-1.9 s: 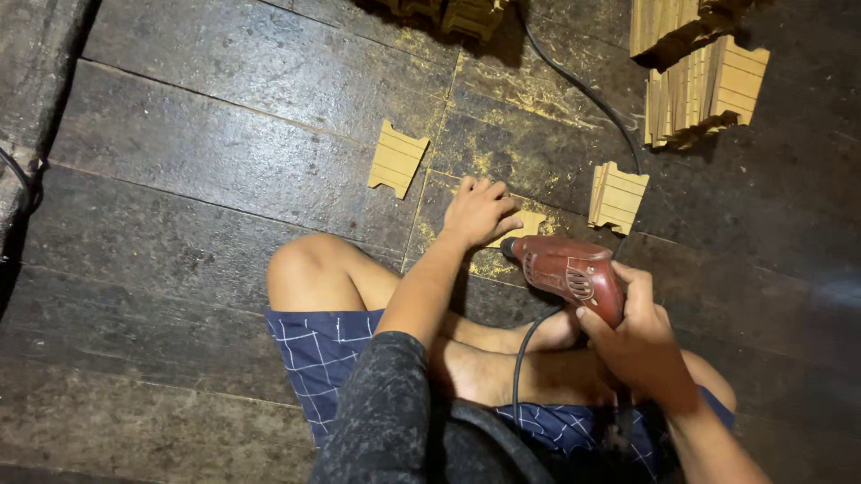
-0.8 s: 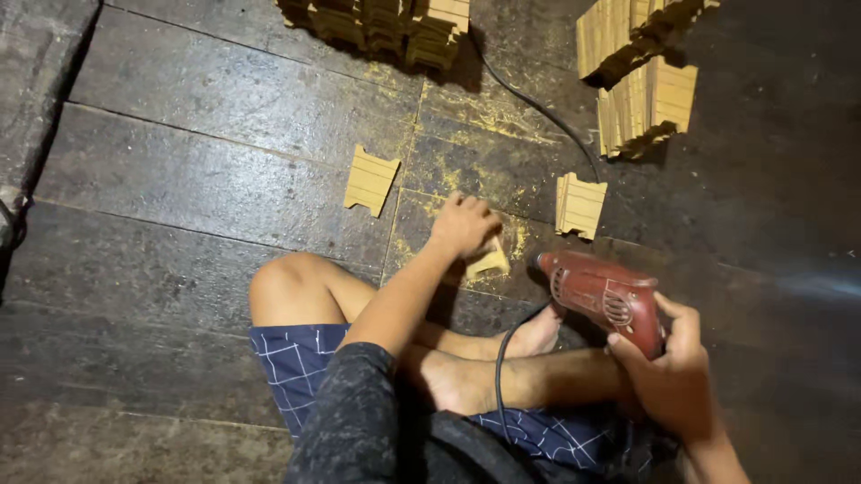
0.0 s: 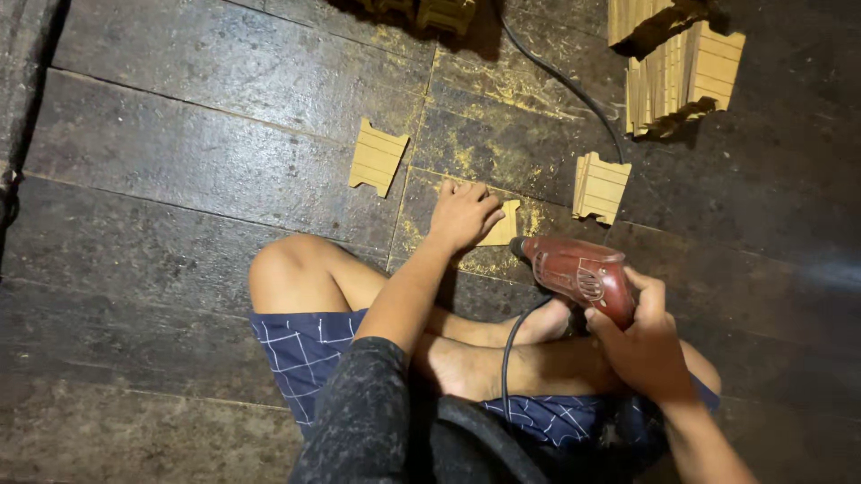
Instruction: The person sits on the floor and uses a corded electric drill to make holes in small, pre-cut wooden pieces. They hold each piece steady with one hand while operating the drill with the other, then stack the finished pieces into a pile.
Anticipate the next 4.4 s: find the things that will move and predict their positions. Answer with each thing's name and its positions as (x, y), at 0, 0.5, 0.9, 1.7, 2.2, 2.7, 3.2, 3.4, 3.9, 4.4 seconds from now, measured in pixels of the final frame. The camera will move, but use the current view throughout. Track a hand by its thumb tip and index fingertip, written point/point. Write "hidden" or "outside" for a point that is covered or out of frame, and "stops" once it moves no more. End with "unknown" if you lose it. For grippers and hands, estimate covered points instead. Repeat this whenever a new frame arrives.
red corded electric drill: (579, 273) (579, 271) (571, 268) (556, 271) (548, 270) (542, 271) (532, 269) (583, 283) (703, 336) (706, 340)
notched yellow wooden piece: (492, 223) (494, 223) (493, 222) (494, 222) (494, 222) (496, 222) (498, 222) (497, 222) (395, 148) (380, 159)
left hand: (503, 213)/(498, 202) (504, 212)/(495, 205) (504, 213)/(495, 204) (503, 209)/(493, 205) (505, 210)/(496, 203) (505, 210)/(496, 204) (506, 211)/(494, 205) (506, 215)/(504, 199) (418, 170)/(390, 158) (528, 181)/(550, 166)
right hand: (595, 316)/(628, 273) (594, 313)/(628, 272) (587, 310)/(620, 271) (576, 315)/(608, 270) (567, 316)/(599, 269) (562, 317)/(592, 269) (546, 314)/(573, 266) (599, 342)/(641, 289) (703, 387)/(773, 370) (708, 393)/(777, 380)

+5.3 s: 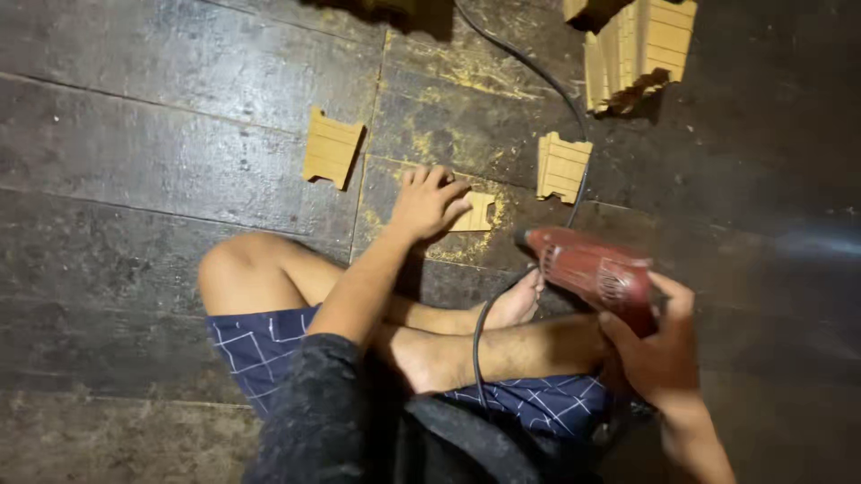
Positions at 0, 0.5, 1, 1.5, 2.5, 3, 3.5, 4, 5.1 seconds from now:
red corded electric drill: (592, 272) (548, 249) (544, 250) (534, 249) (506, 250) (503, 248) (525, 260) (578, 283) (532, 266)
notched yellow wooden piece: (464, 211) (468, 210) (468, 211) (468, 213) (469, 208) (467, 207) (468, 207) (467, 232) (461, 219)
right hand: (606, 316)/(630, 278) (565, 292)/(598, 242) (563, 295)/(595, 247) (550, 288)/(583, 244) (525, 291)/(555, 241) (520, 291)/(551, 244) (543, 310)/(579, 262) (589, 333)/(635, 293) (549, 310)/(583, 266)

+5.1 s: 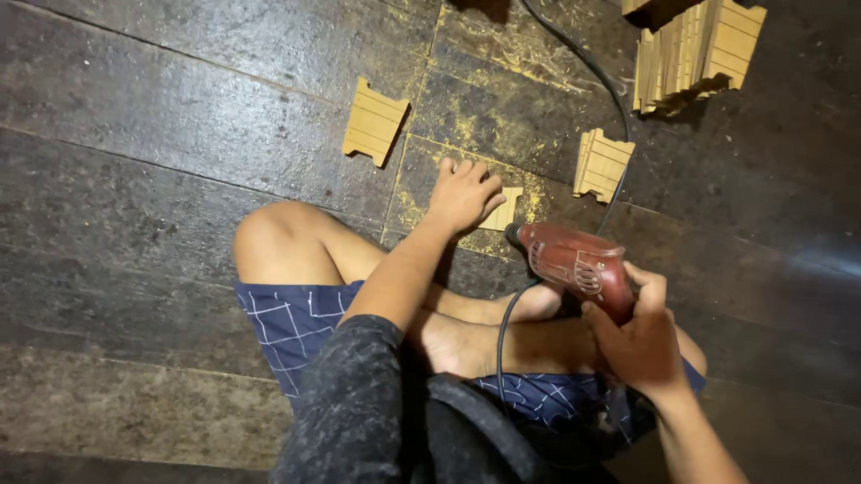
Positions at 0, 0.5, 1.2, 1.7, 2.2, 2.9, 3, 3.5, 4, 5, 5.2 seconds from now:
red corded electric drill: (576, 263) (572, 262) (560, 256) (552, 251) (544, 255) (542, 255) (542, 256) (537, 258) (684, 317) (720, 345) (735, 366)
notched yellow wooden piece: (494, 208) (494, 209) (494, 205) (492, 204) (494, 206) (494, 206) (494, 205) (493, 205) (493, 213) (381, 111) (381, 111)
left hand: (505, 196)/(492, 187) (508, 198)/(494, 188) (506, 197)/(493, 186) (505, 196)/(493, 179) (507, 196)/(491, 182) (507, 195)/(491, 183) (507, 195)/(491, 183) (504, 193)/(493, 179) (481, 235)/(502, 185) (600, 183)/(620, 172) (603, 193)/(609, 171)
right hand: (591, 309)/(629, 268) (588, 308)/(624, 267) (578, 299)/(610, 262) (571, 303)/(608, 254) (562, 302)/(599, 253) (559, 304)/(595, 254) (559, 304)/(595, 256) (553, 300)/(588, 252) (685, 374)/(754, 352) (713, 400)/(778, 388) (729, 414)/(796, 408)

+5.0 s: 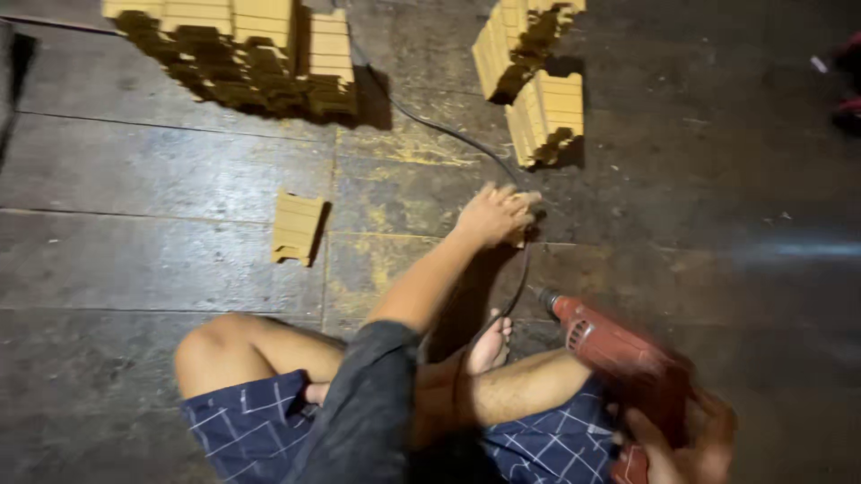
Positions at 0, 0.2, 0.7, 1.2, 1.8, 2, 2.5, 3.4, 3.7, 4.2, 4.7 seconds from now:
red corded electric drill: (627, 355) (647, 372) (561, 323) (490, 298) (483, 295) (482, 296) (474, 294) (451, 299) (447, 297) (444, 299) (460, 305)
notched yellow wooden piece: (515, 218) (518, 213) (413, 272) (418, 270) (421, 269) (422, 269) (421, 269) (416, 270) stops
left hand: (509, 232)/(524, 217) (517, 239)/(520, 218) (422, 284)/(419, 244) (425, 254)/(417, 251) (428, 255)/(421, 252) (429, 256)/(422, 251) (429, 256)/(423, 249) (426, 256)/(417, 247) stops
right hand: (633, 411)/(689, 384) (651, 422)/(711, 400) (579, 374)/(616, 330) (511, 340)/(536, 290) (506, 340)/(529, 289) (506, 340)/(526, 287) (492, 338)/(520, 288) (475, 343)/(496, 290) (470, 342)/(493, 289) (468, 346)/(487, 294) (485, 358)/(509, 297)

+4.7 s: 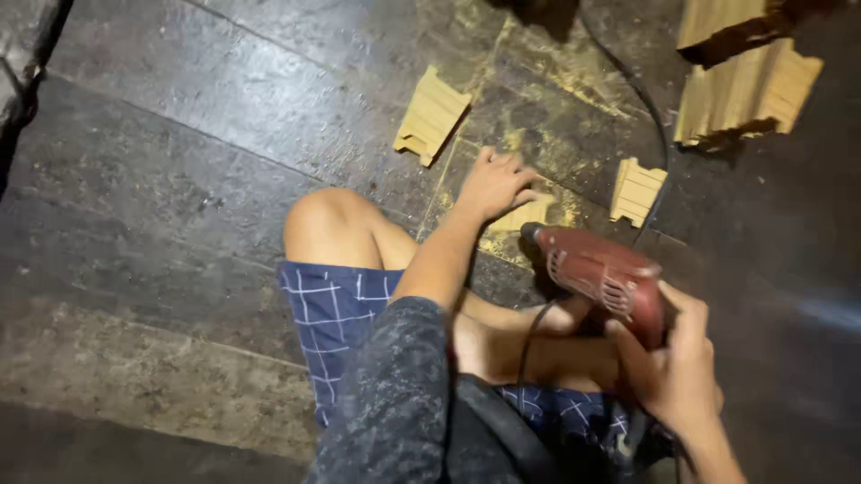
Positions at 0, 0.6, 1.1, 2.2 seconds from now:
red corded electric drill: (601, 272) (624, 298) (614, 283) (620, 275)
notched yellow wooden piece: (522, 211) (514, 230) (535, 217) (537, 215)
left hand: (541, 199)/(525, 184) (541, 211)/(534, 183) (548, 219)/(540, 196) (545, 215)/(544, 195)
right hand: (614, 333)/(665, 284) (635, 354)/(685, 313) (627, 335)/(670, 296) (628, 327)/(675, 290)

